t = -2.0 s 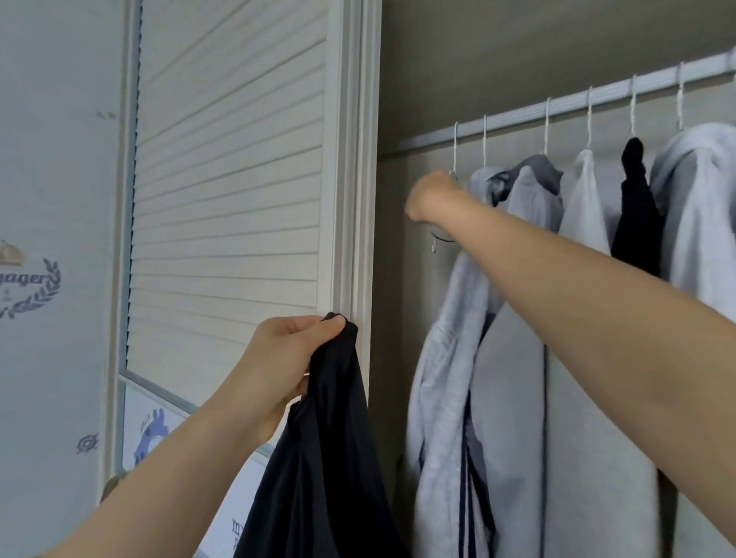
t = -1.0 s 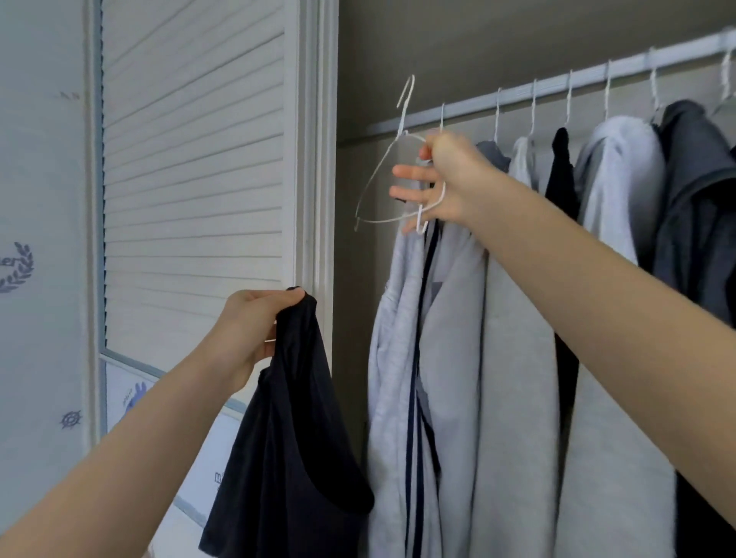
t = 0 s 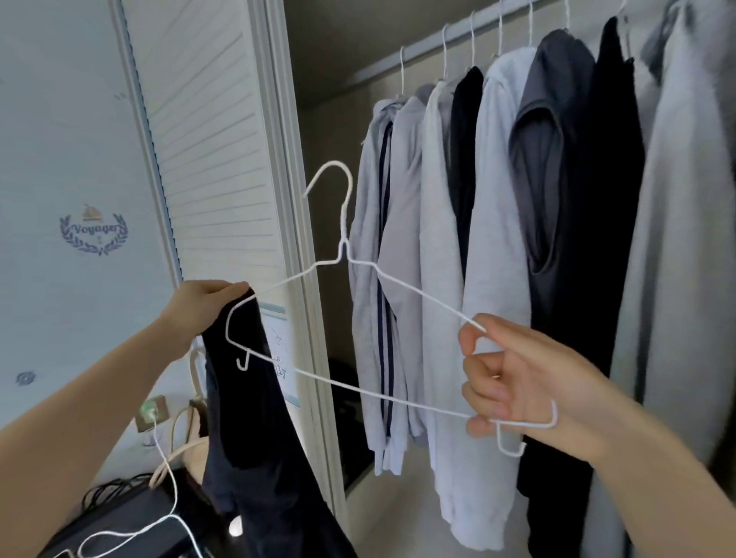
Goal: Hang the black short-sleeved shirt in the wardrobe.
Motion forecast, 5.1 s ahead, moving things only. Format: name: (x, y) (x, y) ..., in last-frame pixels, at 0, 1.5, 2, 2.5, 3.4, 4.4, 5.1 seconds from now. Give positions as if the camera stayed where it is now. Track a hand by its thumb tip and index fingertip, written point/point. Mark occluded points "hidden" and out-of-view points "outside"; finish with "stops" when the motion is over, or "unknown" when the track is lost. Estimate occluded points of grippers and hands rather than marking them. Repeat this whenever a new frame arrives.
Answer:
black short-sleeved shirt: (265, 449) (225, 438) (296, 447) (275, 447) (283, 417) (346, 281) (314, 271)
white wire hanger: (351, 293) (224, 298) (282, 301) (289, 314) (261, 276) (268, 94) (299, 77)
left hand: (248, 284)/(249, 300) (231, 289)/(244, 293) (244, 310)/(241, 329) (250, 315)/(239, 339) (229, 310)/(227, 333) (320, 256)/(320, 219) (311, 231)/(322, 210)
right hand: (473, 322)/(462, 354) (378, 401)/(384, 418) (385, 339)/(380, 356) (386, 355)/(385, 356) (391, 308)/(382, 326) (381, 104)/(359, 124) (290, 82)/(295, 93)

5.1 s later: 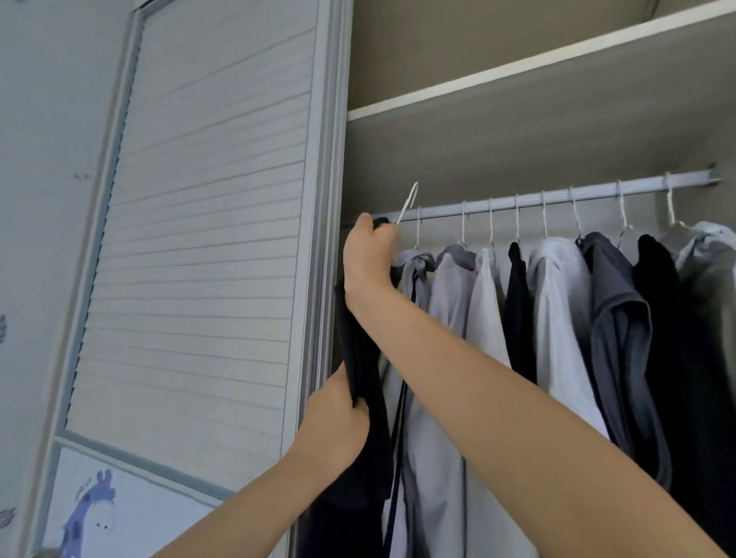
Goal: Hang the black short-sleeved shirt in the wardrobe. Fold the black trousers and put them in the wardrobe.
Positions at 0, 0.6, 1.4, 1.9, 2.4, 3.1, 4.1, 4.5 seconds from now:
black short-sleeved shirt: (359, 460) (385, 357) (369, 368) (376, 364) (358, 428) (358, 428) hidden hidden
white wire hanger: (399, 221) (407, 221) (384, 255) (380, 260) (380, 260) hidden hidden hidden
left hand: (355, 396)/(370, 367) (386, 346)/(397, 331) (351, 397)/(347, 375) (364, 421)/(370, 416) outside/(337, 542) unknown
right hand: (364, 219)/(364, 231) (369, 233)/(375, 233) (362, 296)/(370, 261) (368, 369)/(380, 366) (412, 535)/(394, 486) unknown

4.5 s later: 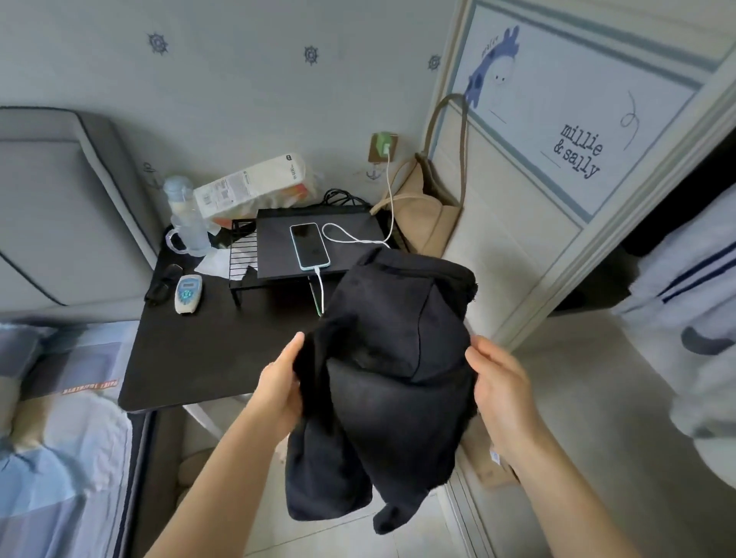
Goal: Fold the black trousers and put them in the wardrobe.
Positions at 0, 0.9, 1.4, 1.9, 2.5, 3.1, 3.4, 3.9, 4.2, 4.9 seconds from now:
black trousers: (385, 374) (506, 504) outside outside hidden hidden hidden outside outside outside
left hand: (309, 335)/(327, 343) outside/(604, 545) outside/(325, 499) outside unknown
right hand: (461, 351)/(444, 341) (565, 439)/(561, 429) unknown

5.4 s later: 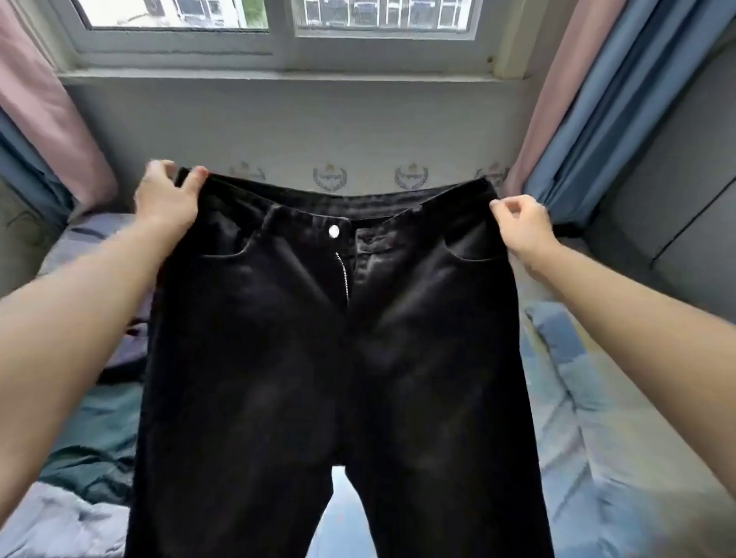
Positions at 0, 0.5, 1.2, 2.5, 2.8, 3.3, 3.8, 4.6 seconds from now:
black trousers: (342, 397) (349, 433) (344, 450) (351, 456) (354, 464) (348, 466) (333, 467) (292, 482)
left hand: (202, 167)/(177, 169) (309, 497)/(297, 463) outside outside outside outside outside (244, 552)/(242, 541)
right hand: (496, 200)/(499, 205) (442, 454)/(449, 446) outside outside outside (424, 489)/(427, 492) (412, 449)/(416, 441) (287, 418)/(283, 407)

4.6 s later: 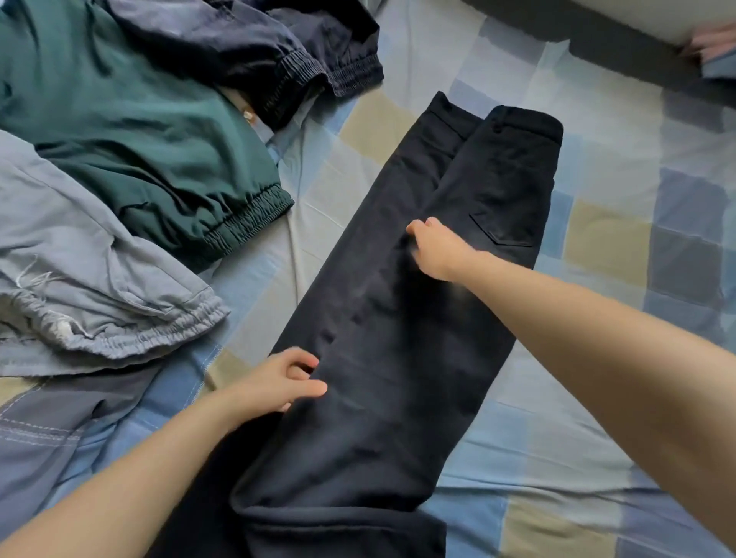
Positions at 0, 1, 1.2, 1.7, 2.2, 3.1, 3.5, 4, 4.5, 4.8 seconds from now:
black trousers: (397, 334) (389, 294) (390, 303) (390, 311) (385, 316) (366, 356) (354, 381) (347, 393) (326, 448) (327, 433)
left hand: (328, 395)/(322, 376) (315, 309)/(315, 314) (316, 307)/(315, 312) (309, 303)/(313, 310) (301, 300)/(300, 315) (292, 427)/(284, 398) (202, 513)/(202, 497) (211, 506)/(198, 487) outside outside
right hand: (419, 248)/(412, 232) (406, 172)/(396, 162) (419, 193)/(412, 162) (469, 325)/(486, 299) (484, 303)/(492, 290) (439, 339)/(448, 339) (432, 386)/(428, 402) outside/(387, 555) outside outside

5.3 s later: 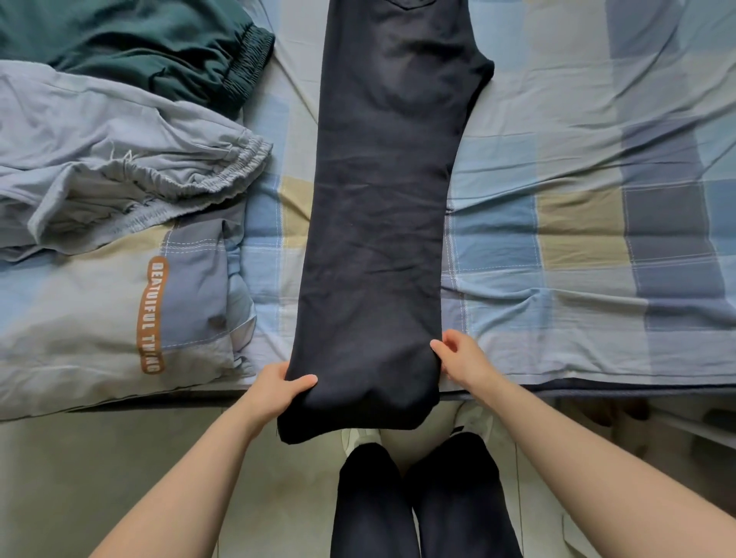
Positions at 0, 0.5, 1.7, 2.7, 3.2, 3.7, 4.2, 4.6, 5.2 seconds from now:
black trousers: (385, 190) (382, 191) (416, 134) (411, 161) (424, 195) (427, 239) (416, 142) (406, 153) (412, 141)
left hand: (313, 380)/(316, 379) (311, 382)/(304, 387) (300, 206)/(326, 222) (351, 322)/(351, 324) (370, 414)/(340, 422) (356, 510)/(313, 507) (329, 125)/(331, 130) (343, 239)/(332, 235) (354, 226)/(338, 237)
right hand: (434, 344)/(443, 355) (430, 353)/(436, 357) (533, 192)/(505, 210) (470, 309)/(462, 312) (529, 374)/(551, 341) (555, 467)/(536, 437) (554, 59)/(543, 60) (473, 228)/(473, 232) (464, 218)/(455, 214)

